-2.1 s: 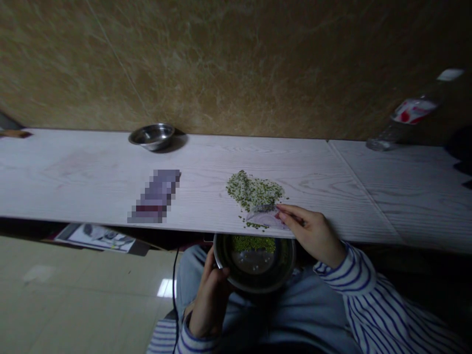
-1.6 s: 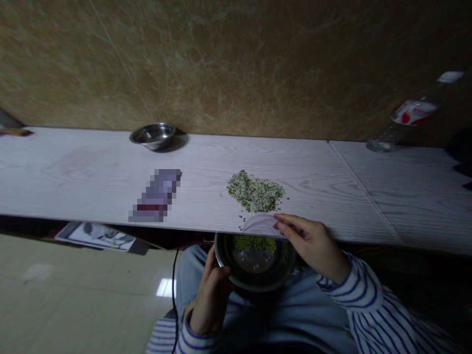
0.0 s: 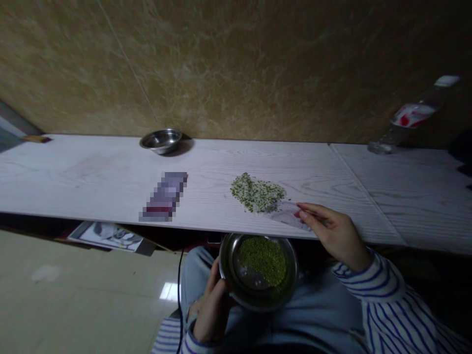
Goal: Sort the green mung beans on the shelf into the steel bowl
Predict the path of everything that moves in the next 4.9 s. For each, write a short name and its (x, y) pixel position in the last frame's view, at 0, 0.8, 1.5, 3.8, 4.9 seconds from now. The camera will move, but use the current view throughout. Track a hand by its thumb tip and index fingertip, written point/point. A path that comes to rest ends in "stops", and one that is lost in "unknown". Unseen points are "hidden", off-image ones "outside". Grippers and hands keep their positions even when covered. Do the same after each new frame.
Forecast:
large steel bowl with mung beans: (258, 268) (264, 268) (269, 267) (269, 269) (273, 268)
clear plastic protractor: (288, 213) (310, 211) (318, 202) (304, 191) (304, 209)
right hand: (297, 212)/(292, 207) (322, 210)/(320, 206) (325, 207)/(327, 200) (313, 188)/(309, 184) (318, 210)/(315, 205)

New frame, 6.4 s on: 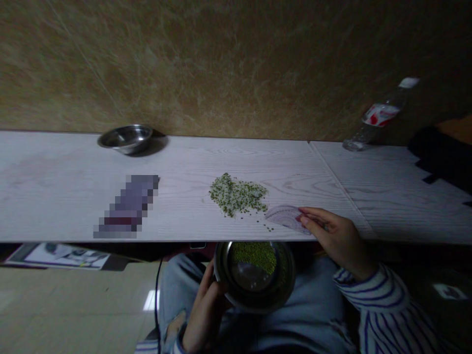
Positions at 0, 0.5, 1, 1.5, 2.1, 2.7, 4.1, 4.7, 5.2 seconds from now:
clear plastic protractor: (286, 217) (287, 213) (285, 213) (277, 199) (270, 207) (285, 214) (281, 223) (279, 224) (276, 220)
right hand: (299, 218)/(294, 211) (302, 214)/(297, 207) (298, 214)/(294, 208) (286, 198)/(281, 192) (282, 205)/(277, 201) (299, 214)/(293, 207) (297, 222)/(289, 215) (295, 225)/(288, 219) (289, 220)/(283, 214)

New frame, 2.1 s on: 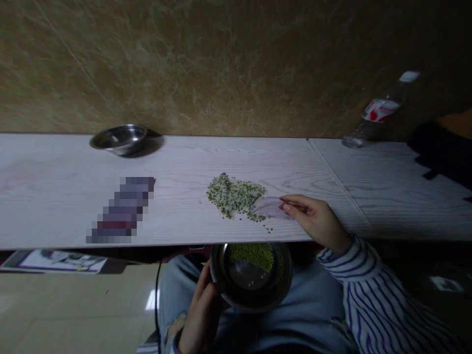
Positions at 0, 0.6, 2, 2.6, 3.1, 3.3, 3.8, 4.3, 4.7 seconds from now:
clear plastic protractor: (270, 207) (285, 214) (281, 224) (279, 225) (276, 220) (277, 218) (270, 217) (269, 222) (263, 232)
right hand: (281, 205)/(276, 201) (299, 214)/(293, 207) (297, 222)/(289, 215) (295, 225)/(288, 219) (289, 220)/(283, 214) (290, 217)/(284, 211) (283, 217)/(277, 211) (283, 221)/(277, 215) (279, 229)/(271, 223)

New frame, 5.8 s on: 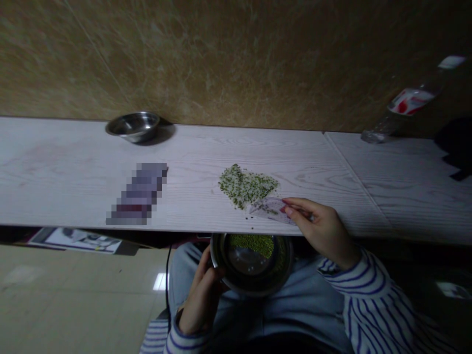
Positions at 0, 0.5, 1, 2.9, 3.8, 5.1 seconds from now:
large steel bowl with mung beans: (251, 260) (252, 259) (249, 261) hidden (264, 263) (264, 262)
clear plastic protractor: (270, 209) (276, 219) (261, 225) (283, 185) (296, 194) (295, 207)
right hand: (287, 209)/(280, 202) (294, 218)/(287, 211) (278, 222)/(269, 216) (291, 183)/(285, 179) (311, 194)/(305, 189) (307, 207)/(303, 202)

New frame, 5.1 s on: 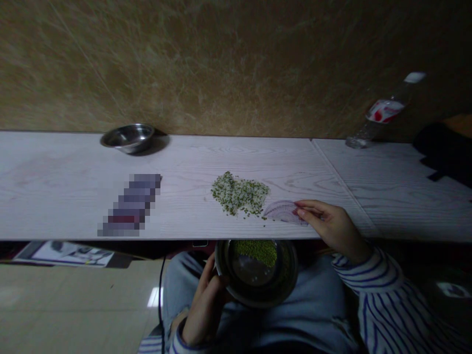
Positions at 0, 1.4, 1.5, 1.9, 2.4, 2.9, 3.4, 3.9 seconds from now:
clear plastic protractor: (284, 211) (283, 214) (282, 215) (274, 213) (277, 206) (273, 208) (272, 205) (267, 204)
left hand: (228, 271)/(223, 247) (224, 271)/(218, 246) (225, 271)/(219, 246) (224, 270)/(219, 246) (225, 270)/(220, 247) (223, 271)/(217, 245) (220, 271)/(216, 246) (219, 270)/(213, 245)
right hand: (295, 211)/(292, 206) (295, 213)/(292, 208) (295, 214)/(292, 209) (285, 211)/(281, 206) (289, 206)/(284, 201) (283, 207)/(279, 202) (280, 204)/(276, 199) (273, 201)/(271, 198)

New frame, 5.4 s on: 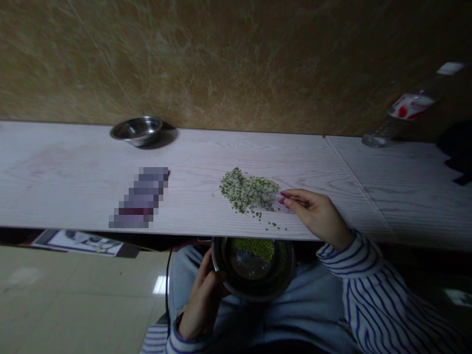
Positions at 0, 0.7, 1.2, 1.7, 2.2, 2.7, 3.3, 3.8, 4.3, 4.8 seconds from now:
large steel bowl with mung beans: (254, 264) (254, 264) (253, 264) (253, 264) (257, 264) (258, 265) (254, 265) (258, 266) (258, 266) (263, 268)
clear plastic protractor: (272, 202) (266, 201) (265, 208) (266, 213) (304, 212) (289, 220) (260, 226) (304, 207) (295, 215) (274, 239)
right hand: (282, 199)/(277, 195) (278, 199)/(271, 195) (279, 202)/(271, 197) (280, 206)/(270, 202) (316, 214)/(315, 208) (301, 227)/(300, 219) (276, 229)/(271, 221) (316, 210)/(316, 204) (307, 215)/(305, 209) (293, 239)/(286, 230)

